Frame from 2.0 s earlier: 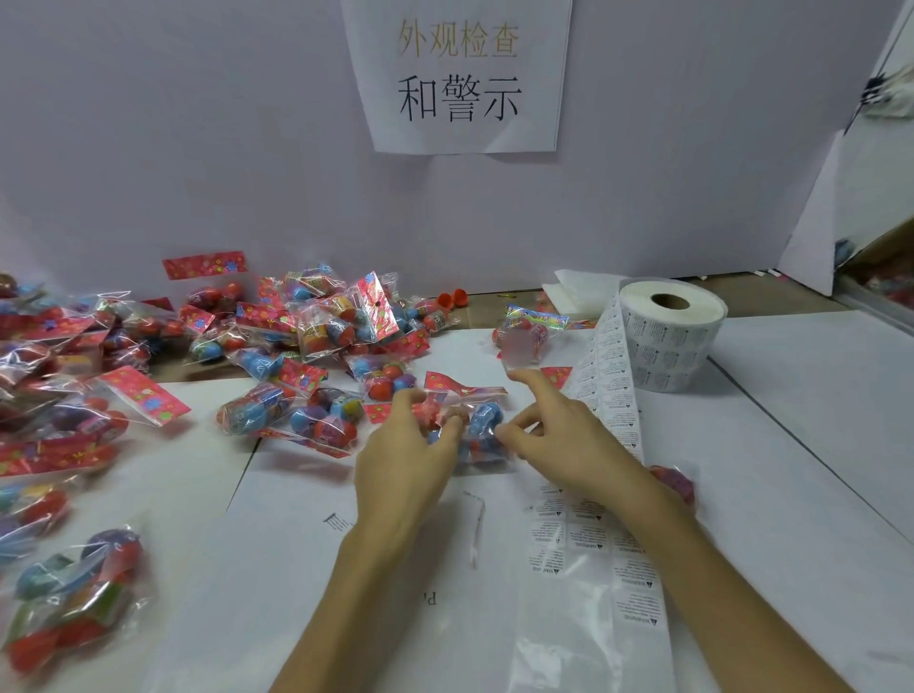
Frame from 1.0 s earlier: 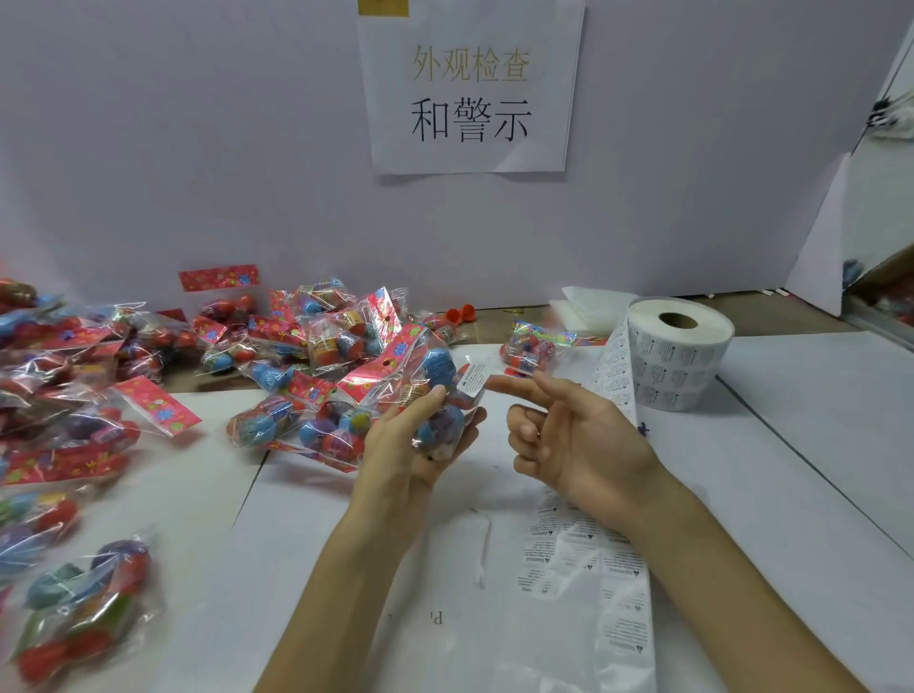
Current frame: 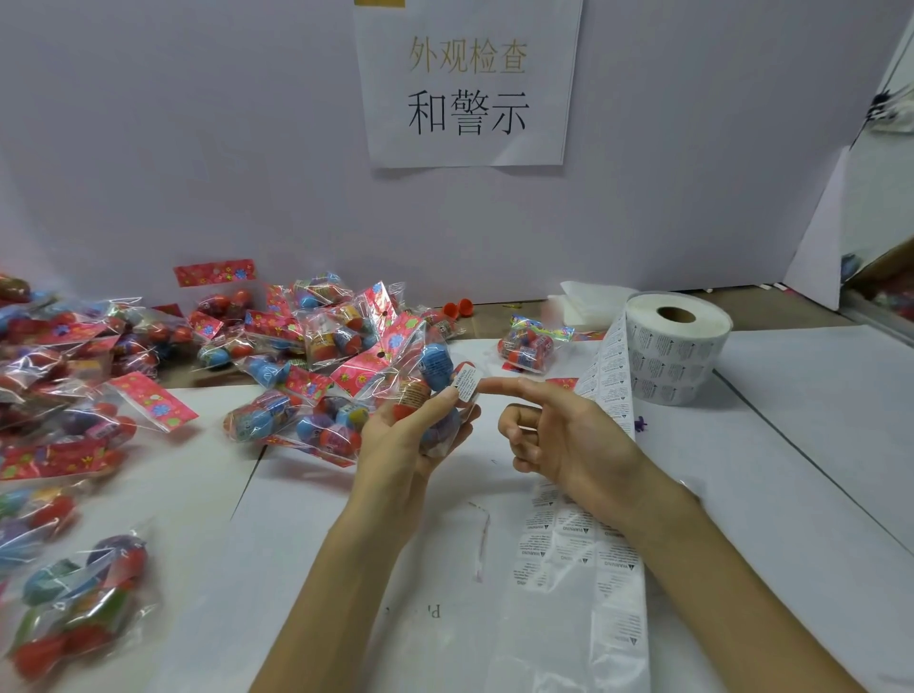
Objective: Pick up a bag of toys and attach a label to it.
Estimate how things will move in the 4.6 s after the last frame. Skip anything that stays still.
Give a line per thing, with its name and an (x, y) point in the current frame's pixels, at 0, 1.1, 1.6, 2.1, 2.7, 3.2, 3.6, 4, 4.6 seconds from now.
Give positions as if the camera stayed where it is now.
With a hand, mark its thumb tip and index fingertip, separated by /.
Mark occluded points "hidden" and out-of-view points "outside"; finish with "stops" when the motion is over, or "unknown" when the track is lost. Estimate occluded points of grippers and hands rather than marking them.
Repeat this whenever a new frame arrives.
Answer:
clear bag of blue and red toys with red header: (417, 386) (434, 392) (449, 391) (456, 393) (458, 395) (466, 390) (461, 389) stops
small white warning label: (466, 381) (485, 393) (497, 400) (504, 410) (503, 419) (504, 410) (493, 408) stops
left hand: (455, 386)/(442, 374) (473, 401)/(463, 385) (487, 406)/(480, 389) (494, 412)/(485, 395) (496, 416)/(488, 396) (507, 425)/(478, 386) (502, 427)/(476, 387) (500, 404)/(484, 383) (485, 402)/(477, 384)
right hand: (510, 378)/(469, 384) (485, 398)/(492, 378) (498, 388)/(498, 390) (501, 388)/(504, 398) (497, 392)/(506, 400) (509, 380)/(513, 405) (496, 391)/(503, 399) stops

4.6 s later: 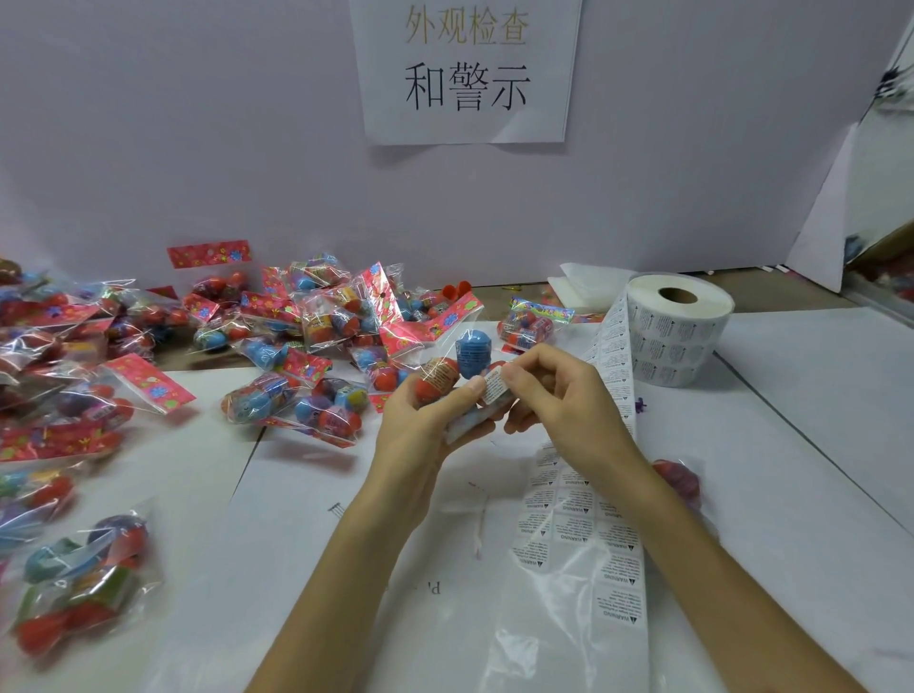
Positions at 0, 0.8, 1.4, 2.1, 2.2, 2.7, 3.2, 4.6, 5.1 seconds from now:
clear bag of blue and red toys with red header: (456, 369) (455, 364) (461, 372) (475, 374) (481, 377) (496, 370) (516, 388) hidden hidden
small white warning label: (494, 384) (488, 375) (494, 394) (501, 397) (506, 403) (491, 415) (495, 425) hidden hidden
left hand: (485, 382)/(476, 365) (490, 398)/(488, 365) (487, 389)/(489, 374) (498, 392)/(486, 370) (506, 401)/(491, 372) (488, 392)/(479, 373) (492, 383)/(486, 372) (446, 418)/(453, 403) (413, 389)/(422, 389)
right hand: (500, 367)/(501, 379) (495, 377)/(498, 371) (489, 378)/(504, 388) (524, 360)/(526, 399) (525, 352)/(529, 376) (545, 368)/(558, 345) (540, 363)/(538, 361) (356, 338)/(394, 263) (319, 336)/(365, 247)

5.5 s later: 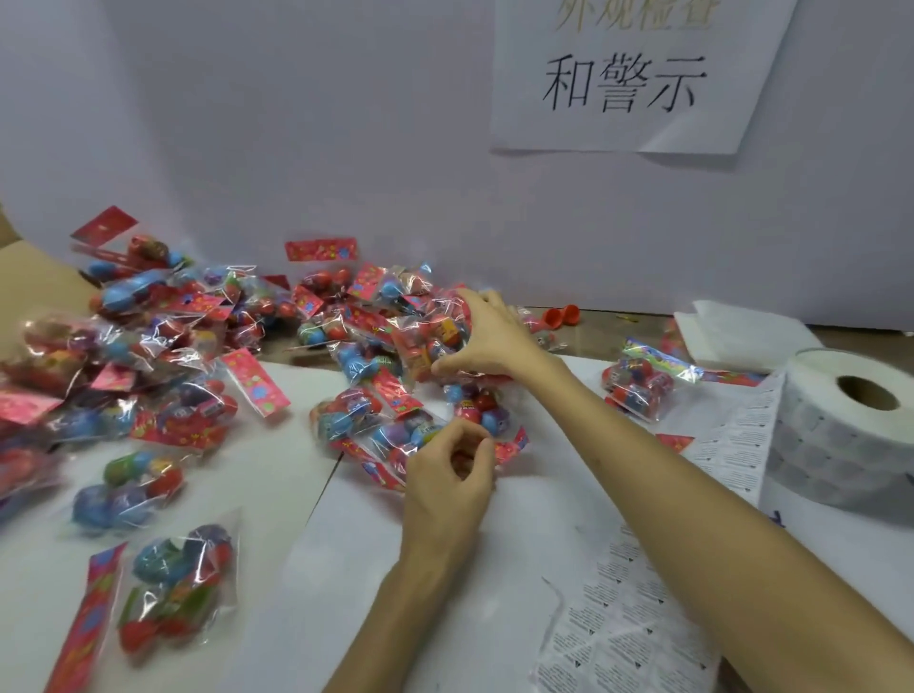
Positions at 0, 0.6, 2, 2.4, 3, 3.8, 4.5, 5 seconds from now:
clear bag of red and orange toys with red header: (436, 334) (503, 385) (495, 494) (525, 504) (577, 449) (603, 323) (638, 271) (585, 256)
clear bag of purple, blue and red toys with red header: (477, 407) (535, 438) hidden (585, 425) stops
left hand: (483, 440)/(497, 444) (507, 445)/(511, 432) (468, 503)/(491, 496) (510, 484)/(521, 485) (568, 391)/(584, 420) (584, 282)/(607, 275) (610, 267)/(621, 247) (564, 265)/(563, 233)
right hand: (436, 369)/(461, 291) (521, 378)/(508, 356) (539, 430)/(520, 437) (526, 509)/(524, 492) (568, 442)/(575, 398) (616, 286)/(606, 277) (668, 255)/(665, 259) (643, 244)/(656, 212)

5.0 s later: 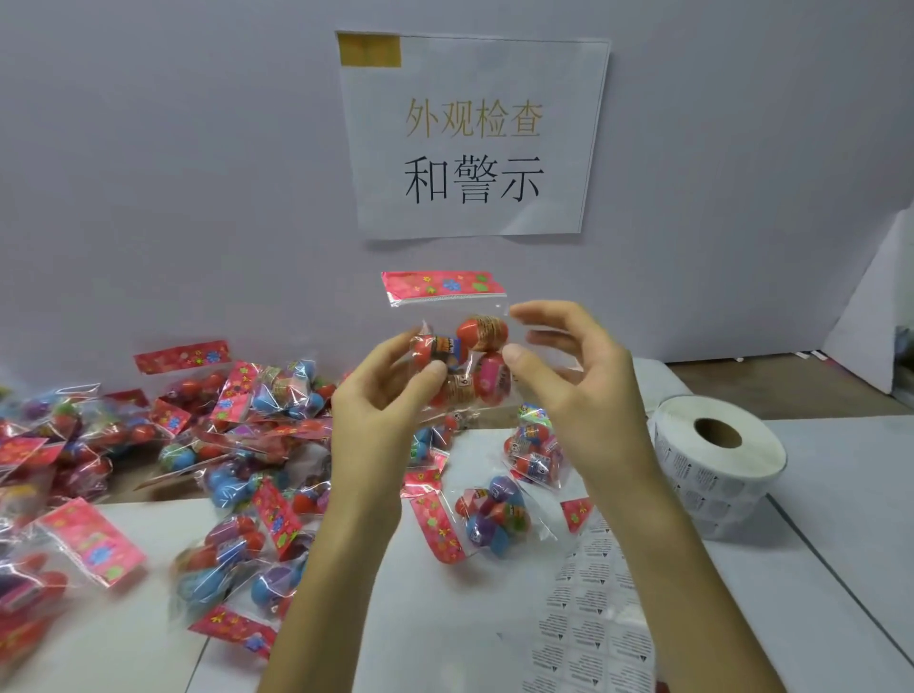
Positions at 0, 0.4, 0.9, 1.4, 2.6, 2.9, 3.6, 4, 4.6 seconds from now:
clear bag of red and orange toys with red header: (460, 351) (498, 373) (494, 389) (471, 358) (442, 330) (460, 339) (489, 427) outside outside
white backing strip of warning labels: (597, 614) (597, 614) (597, 614) (597, 614) (597, 614) (597, 614) (597, 614) (597, 614) (554, 666)
left hand: (440, 365)/(435, 333) (480, 382)/(480, 350) (472, 367)/(478, 357) (441, 352)/(413, 336) (421, 343)/(419, 320) (442, 350)/(449, 332) (483, 459)/(469, 427) outside/(364, 636) outside
right hand: (507, 342)/(513, 312) (524, 333)/(507, 343) (506, 350)/(500, 356) (509, 350)/(500, 345) (511, 337)/(517, 310) (497, 353)/(505, 326) (597, 528)/(587, 491) outside outside

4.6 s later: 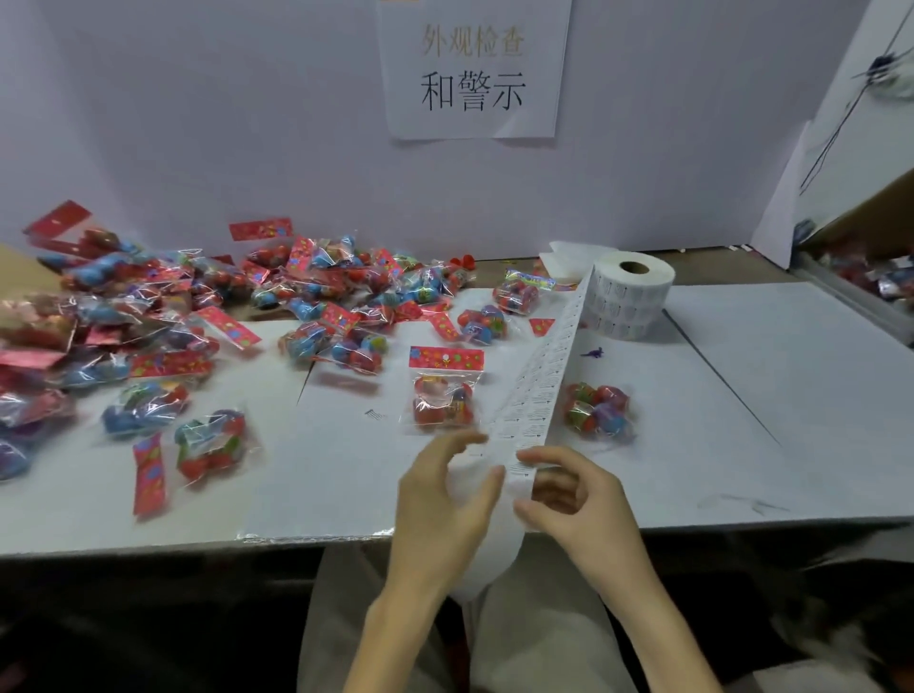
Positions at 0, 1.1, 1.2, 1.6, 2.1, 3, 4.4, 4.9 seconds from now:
clear bag of red and orange toys with red header: (443, 396) (443, 396) (443, 396) (443, 396) (443, 396) (443, 396) (462, 392) (437, 393)
small white warning label: hidden hidden hidden hidden (537, 450) (517, 464) (540, 438) (529, 412)
left hand: (503, 468)/(493, 439) (524, 497)/(511, 463) (524, 494)/(511, 464) (523, 495)/(510, 461) (529, 509)/(501, 446) (516, 503)/(518, 447) (454, 393)/(440, 377) (462, 410)/(460, 393)
right hand: (515, 503)/(517, 459) (527, 498)/(521, 474) (526, 494)/(522, 475) (523, 485)/(520, 475) (551, 443)/(550, 447) (524, 477)/(522, 458) (574, 446)/(546, 436) (568, 422)/(532, 417)

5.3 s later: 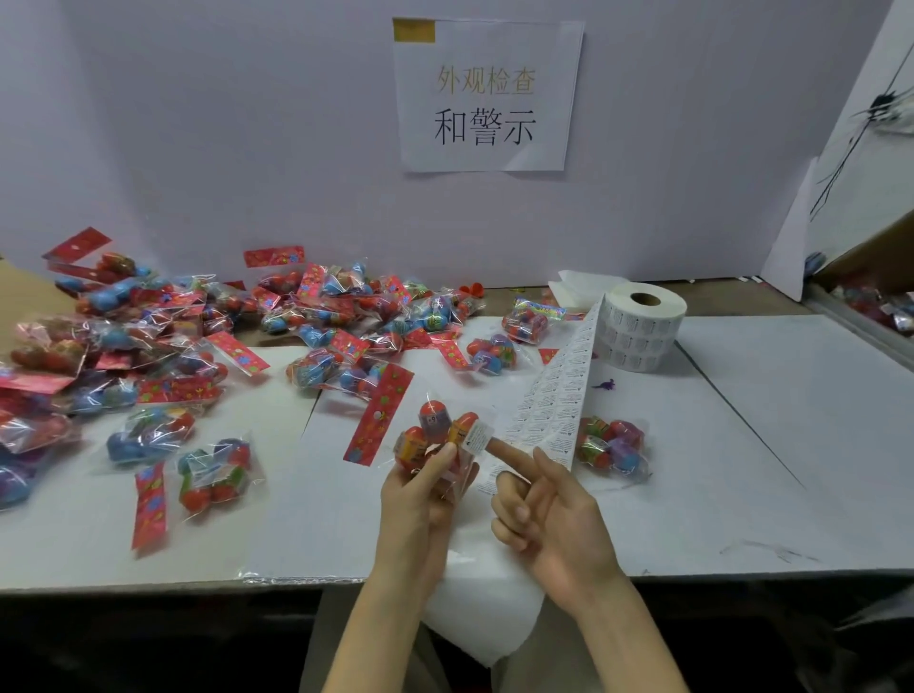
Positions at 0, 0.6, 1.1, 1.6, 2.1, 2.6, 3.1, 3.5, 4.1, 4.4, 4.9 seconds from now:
clear bag of red and orange toys with red header: (427, 436) (435, 436) (434, 437) (430, 437) (444, 438) (451, 439) (458, 444) (464, 445) (473, 452) stops
small white warning label: (478, 437) (474, 441) (473, 443) (467, 443) (482, 443) (489, 444) (495, 460) (501, 457) (505, 478) stops
left hand: (455, 448)/(457, 432) (449, 443)/(452, 424) (461, 451)/(452, 429) (458, 448)/(447, 427) (459, 447)/(462, 437) (463, 448)/(466, 438) (479, 457)/(475, 436) (487, 461)/(478, 438) (508, 484)/(493, 447) (504, 474)/(489, 434) (491, 469)/(484, 439)
right hand: (531, 447)/(480, 442) (514, 455)/(478, 440) (511, 459)/(477, 444) (526, 456)/(503, 430) (498, 481)/(469, 455) (502, 479)/(472, 459) (516, 472)/(490, 439) (519, 467)/(502, 426) (506, 457)/(507, 462) (516, 445)/(511, 470) (509, 450)/(509, 473)

